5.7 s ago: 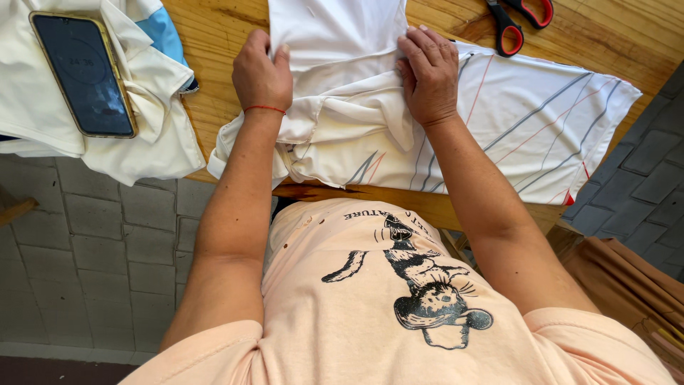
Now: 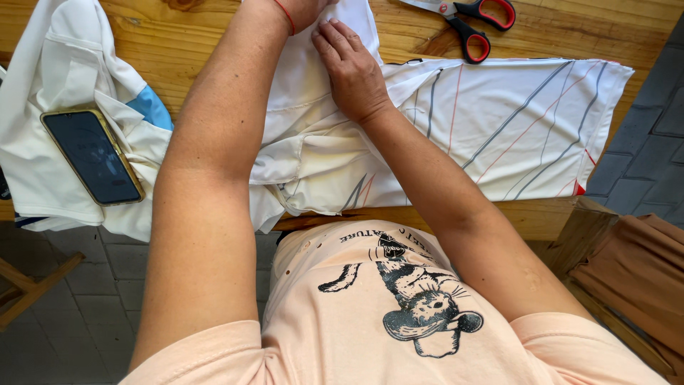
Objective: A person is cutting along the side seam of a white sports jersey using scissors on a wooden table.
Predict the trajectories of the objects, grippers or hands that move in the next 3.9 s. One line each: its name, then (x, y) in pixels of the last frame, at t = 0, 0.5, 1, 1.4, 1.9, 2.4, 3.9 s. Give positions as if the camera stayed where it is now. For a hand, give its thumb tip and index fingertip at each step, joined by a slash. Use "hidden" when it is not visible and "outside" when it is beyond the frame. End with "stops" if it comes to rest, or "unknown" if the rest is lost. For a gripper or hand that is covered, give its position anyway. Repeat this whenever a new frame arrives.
white jersey with red and grey stripes: (369, 144) (368, 141) (365, 142) (365, 143) (367, 142) (365, 142) (376, 158)
right hand: (328, 53)/(315, 33) (312, 59)/(336, 4) (315, 56)/outside (324, 50)/outside (310, 68)/outside (315, 52)/(315, 9) (337, 105)/(352, 66)

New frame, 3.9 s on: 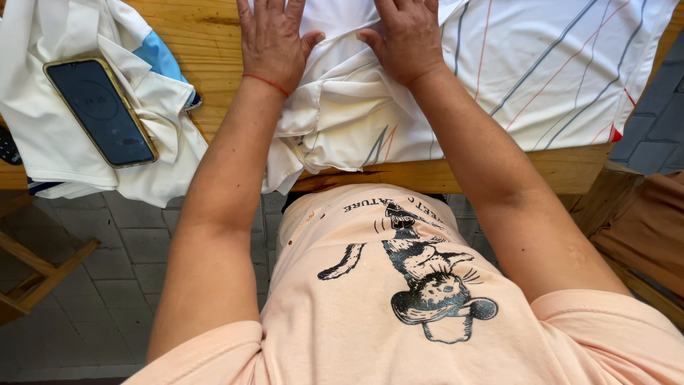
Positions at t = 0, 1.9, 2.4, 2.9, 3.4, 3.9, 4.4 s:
white jersey with red and grey stripes: (393, 98) (384, 104) (388, 96) (385, 90) (387, 92) (392, 92) (408, 91)
right hand: (352, 33)/outside (342, 65)/outside (341, 56)/outside (338, 20)/outside (323, 16)/outside (341, 11)/outside (427, 47)/(442, 6)

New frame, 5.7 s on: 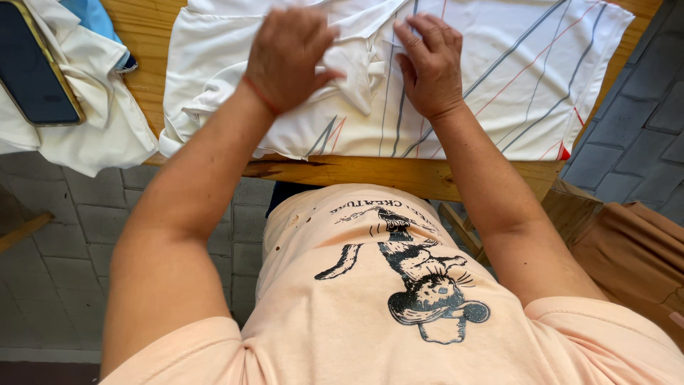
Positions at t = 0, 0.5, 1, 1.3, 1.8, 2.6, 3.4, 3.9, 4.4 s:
white jersey with red and grey stripes: (363, 77) (351, 89) (342, 90) (328, 88) (319, 83) (319, 80) (288, 71) (282, 66) (272, 63)
left hand: (352, 73)/(332, 27) (291, 97)/(286, 80) (270, 99)/(263, 72) (248, 87)/(252, 83) (249, 89)/(236, 67) (223, 96)/(211, 66) (176, 53)/(171, 46) (155, 37)/(148, 28) (151, 18)/(149, 25)
right hand: (397, 48)/(398, 26) (358, 111)/(374, 96) (355, 116)/(372, 96) (354, 89)/(366, 82) outside (347, 41)/(356, 23) outside unknown

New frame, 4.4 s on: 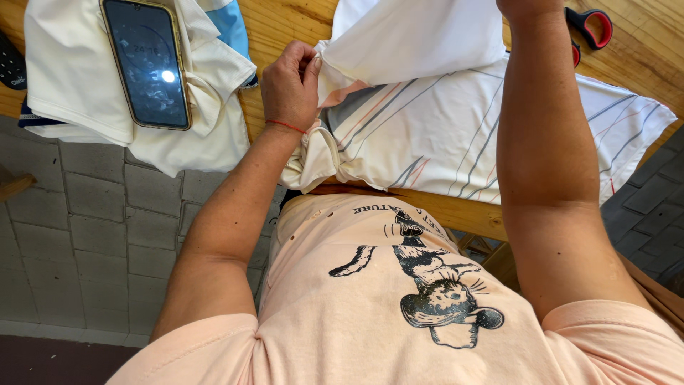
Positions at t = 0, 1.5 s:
white jersey with red and grey stripes: (427, 123) (443, 118)
left hand: (317, 58)/(314, 64) outside

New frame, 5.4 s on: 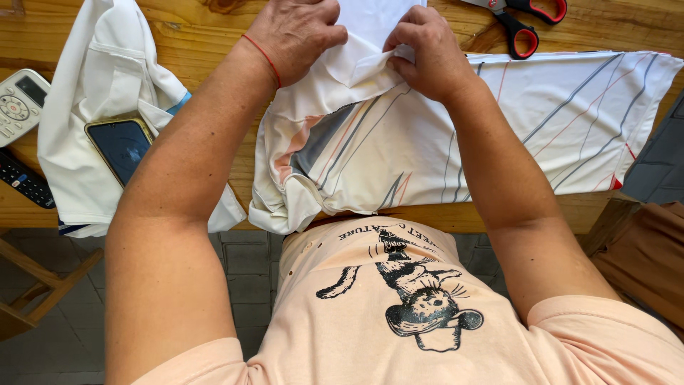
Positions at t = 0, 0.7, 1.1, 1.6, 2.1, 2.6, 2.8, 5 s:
white jersey with red and grey stripes: (406, 139) (405, 139) (403, 139) (403, 138) (399, 140) (382, 154) (378, 155) (396, 167)
right hand: (395, 63)/(387, 50) (401, 17)/(416, 18) outside/(422, 9) outside/(434, 3) (400, 34)/(403, 10) (318, 95)/(319, 51) (314, 96)/(314, 39) (317, 111)/(313, 64)

